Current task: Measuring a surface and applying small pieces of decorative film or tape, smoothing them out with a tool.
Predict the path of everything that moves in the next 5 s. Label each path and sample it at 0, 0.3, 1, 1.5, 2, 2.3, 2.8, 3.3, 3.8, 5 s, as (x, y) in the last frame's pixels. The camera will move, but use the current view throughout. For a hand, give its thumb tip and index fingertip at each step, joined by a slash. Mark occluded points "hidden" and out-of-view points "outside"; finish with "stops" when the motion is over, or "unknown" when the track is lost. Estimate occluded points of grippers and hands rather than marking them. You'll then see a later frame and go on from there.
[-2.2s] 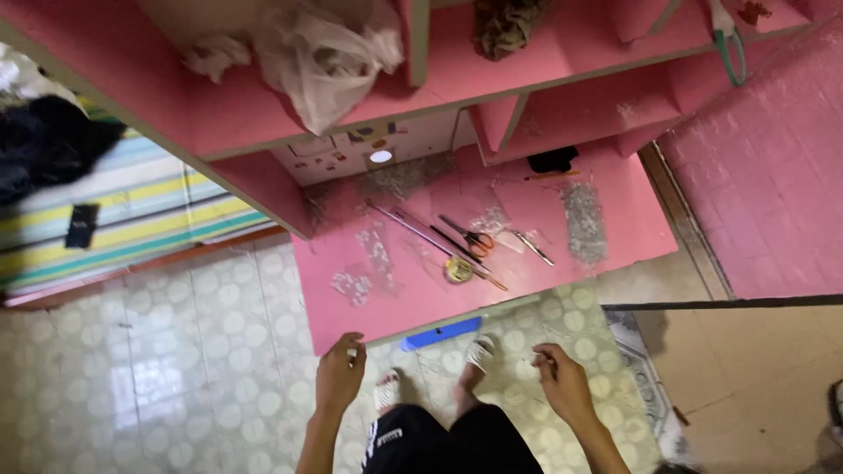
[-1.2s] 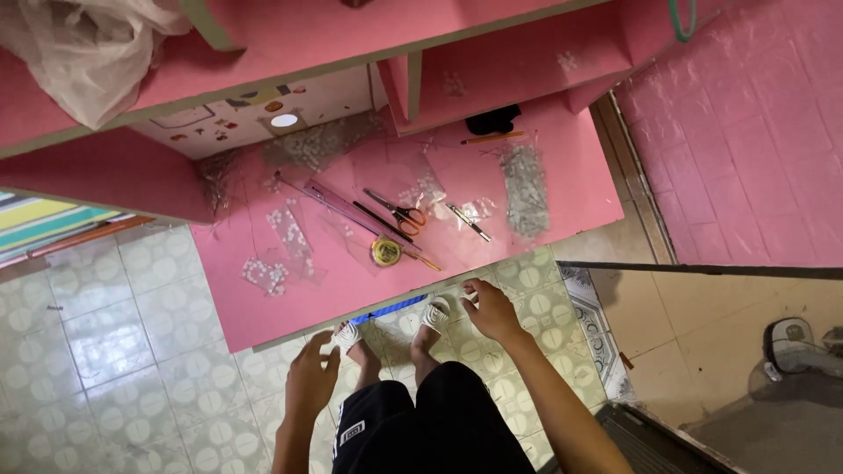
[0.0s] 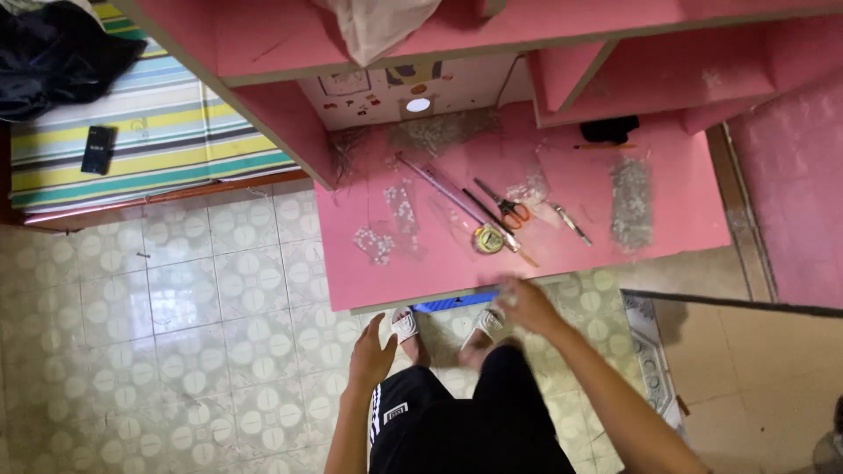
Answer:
yellow tape measure: (487, 240) (485, 239) (525, 230) (525, 230) (525, 230) (525, 230) (525, 230) (525, 230) (525, 230) hidden
long leaf-patterned film strip: hidden hidden hidden (400, 233) (393, 237) (402, 239) (445, 228) (537, 280) outside hidden
film piece with dense white dots: (402, 215) (402, 215) (402, 215) (392, 229) (385, 233) (394, 230) (398, 229) (398, 229) hidden hidden
small film scrap with white dots: (374, 245) (374, 245) (393, 236) (379, 228) (366, 221) (366, 221) (366, 221) (366, 221) hidden hidden
left hand: (393, 336)/(382, 314) (379, 330)/(371, 304) (417, 271)/(408, 238) (401, 288)/(388, 253) (397, 285)/(388, 254) (393, 280)/(386, 247) (408, 280)/(404, 249) (486, 278)/(489, 246) outside unknown
right hand: (495, 303)/(494, 281) (477, 252)/(490, 222) (441, 276)/(442, 244) (395, 244)/(422, 226) (392, 242)/(404, 232) (395, 241)/(410, 234) (461, 219)/(457, 213) (543, 304)/(555, 274) outside unknown

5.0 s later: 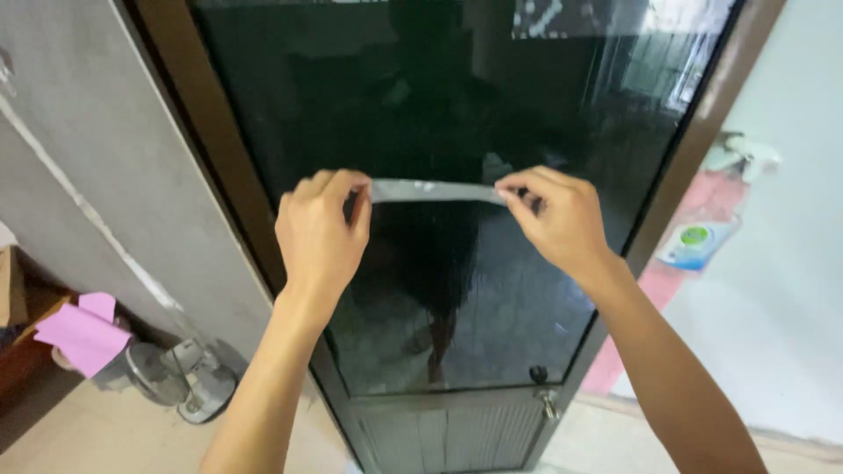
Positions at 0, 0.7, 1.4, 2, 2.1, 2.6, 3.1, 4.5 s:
long leaf-patterned film strip: (435, 191) (419, 74) (442, 32) (446, 22) (446, 20) (446, 18) (445, 18) (452, 25)
left hand: (361, 196)/(365, 190) (425, 138)/(415, 85) (449, 101)/(431, 39) (453, 93)/(435, 26) (455, 92)/(436, 25) (451, 94)/(432, 25) (446, 78)/(431, 17) (431, 113)/(413, 56)
right hand: (504, 193)/(497, 187) (430, 136)/(422, 90) (455, 104)/(461, 50) (459, 94)/(466, 39) (457, 94)/(465, 39) (458, 93)/(461, 38) (458, 90)/(457, 44) (450, 141)/(441, 109)

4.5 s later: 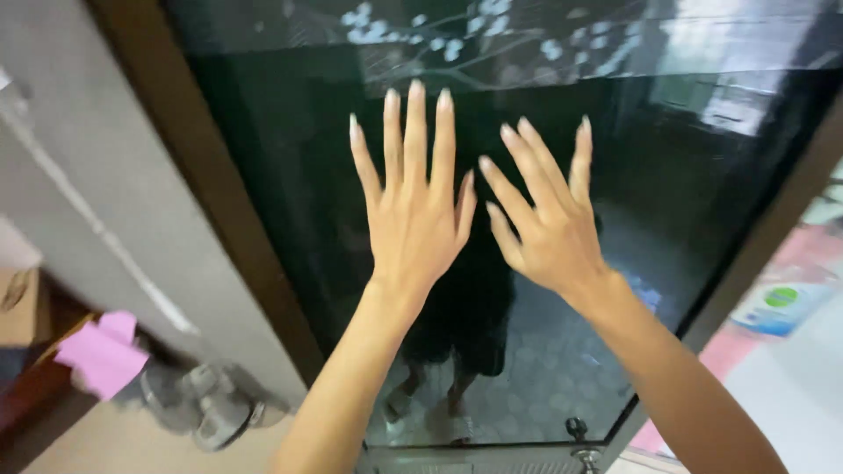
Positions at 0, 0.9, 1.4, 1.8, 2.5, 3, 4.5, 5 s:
yellow tape measure: hidden hidden hidden hidden hidden outside (567, 107) (563, 92)
left hand: (468, 165)/(447, 99) outside unknown
right hand: (491, 198)/(480, 161) outside outside outside unknown

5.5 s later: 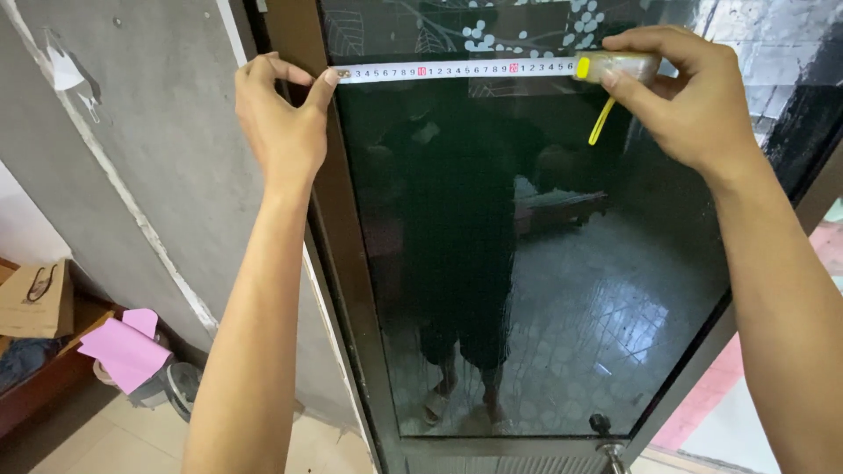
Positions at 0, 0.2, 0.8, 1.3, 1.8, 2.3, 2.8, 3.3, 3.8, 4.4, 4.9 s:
yellow tape measure: (615, 68) (626, 121) outside outside hidden hidden hidden hidden hidden hidden hidden
left hand: (332, 71)/(306, 82) (337, 117)/(295, 104) outside unknown
right hand: (608, 76)/(608, 46) (623, 119)/(627, 93) outside outside outside outside outside outside outside unknown

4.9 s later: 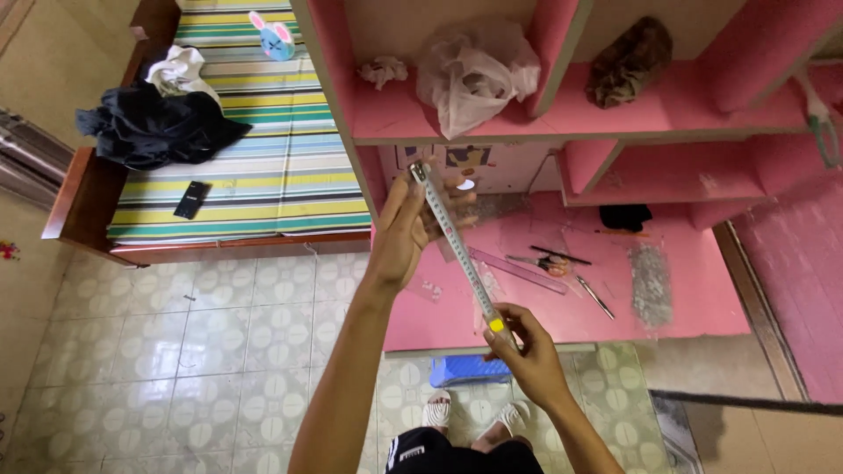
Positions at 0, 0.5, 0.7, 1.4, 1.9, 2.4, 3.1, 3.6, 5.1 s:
yellow tape measure: (506, 334) (480, 326) (470, 299) (480, 348) (493, 343) (517, 341) (538, 300) hidden hidden
short film strip with few white dots: (435, 211) (533, 213) (547, 131) (466, 136) (480, 179) (434, 275) (497, 297) (807, 407) hidden
left hand: (419, 186)/(435, 160) (552, 182)/(594, 144) (609, 90)/(674, 37) (468, 12)/(489, 15) (492, 108)/(503, 96) (410, 287)/(419, 287) (488, 291)/(492, 282) (780, 350)/(773, 337) unknown
right hand: (487, 335)/(492, 309) (476, 311)/(507, 239) (484, 243)/(482, 222) (466, 266)/(451, 238) (479, 289)/(449, 274) (500, 345)/(513, 332) (516, 300)/(530, 304) (797, 453)/(780, 458) unknown

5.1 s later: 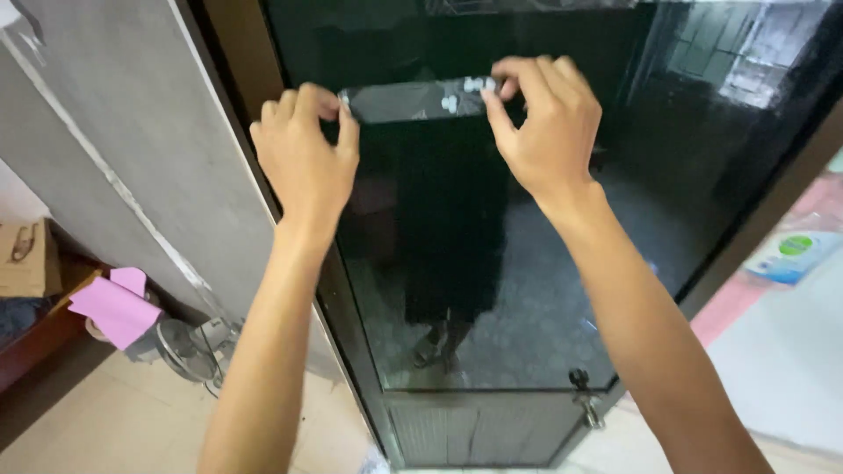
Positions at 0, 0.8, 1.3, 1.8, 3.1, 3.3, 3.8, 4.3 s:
short film strip with few white dots: (419, 100) (375, 53) (366, 20) outside outside outside hidden hidden
left hand: (340, 109)/(336, 115) (410, 119)/(385, 58) (403, 100)/(375, 20) (412, 81)/outside (398, 93)/(365, 6) (369, 154)/(349, 90) (309, 395)/(268, 367) outside
right hand: (492, 86)/(494, 77) (408, 119)/(388, 71) (402, 99)/(396, 46) (417, 73)/(404, 20) (430, 105)/(420, 62) (432, 187)/(420, 167) (413, 366)/(404, 368) outside

